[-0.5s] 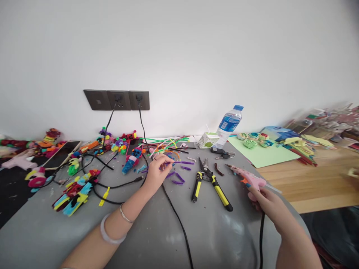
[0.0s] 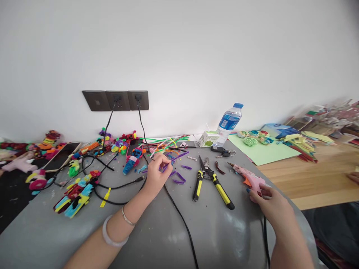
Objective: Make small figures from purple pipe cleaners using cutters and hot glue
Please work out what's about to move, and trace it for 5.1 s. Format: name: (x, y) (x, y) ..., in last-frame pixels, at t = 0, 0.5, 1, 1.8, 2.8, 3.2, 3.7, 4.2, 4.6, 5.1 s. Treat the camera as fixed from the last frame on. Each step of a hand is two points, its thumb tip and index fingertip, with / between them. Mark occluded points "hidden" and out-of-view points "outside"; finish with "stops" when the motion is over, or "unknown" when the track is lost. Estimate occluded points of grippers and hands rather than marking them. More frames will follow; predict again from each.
long purple pipe cleaner figure: (174, 160) (175, 159) (180, 163) (182, 165) (183, 168) (183, 168) (183, 167) (181, 167) (178, 165) (182, 169)
left hand: (170, 163)/(168, 167) (169, 163)/(168, 167) (172, 167)/(172, 171) (175, 169)/(176, 174) (179, 170)/(181, 170) (180, 168)/(178, 169) (180, 169)/(180, 169) (178, 168)/(180, 168) (174, 167)/(177, 167) (176, 170)/(179, 171)
right hand: (247, 188)/(255, 188) (242, 182)/(242, 182) (183, 166)/(182, 166) (185, 163)/(186, 168) (185, 168)/(186, 172) (184, 169)/(185, 173) (185, 169)/(185, 172) (183, 168)/(183, 172) (195, 169)/(193, 163) (193, 167)/(192, 167)

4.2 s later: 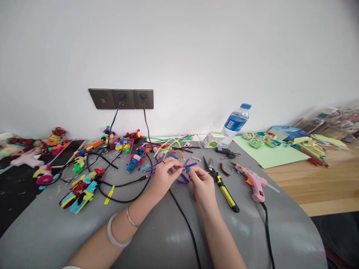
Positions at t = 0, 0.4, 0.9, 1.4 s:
right hand: (187, 168)/(187, 172) (199, 170)/(198, 164) (198, 168)/(196, 167) (202, 166)/(200, 168)

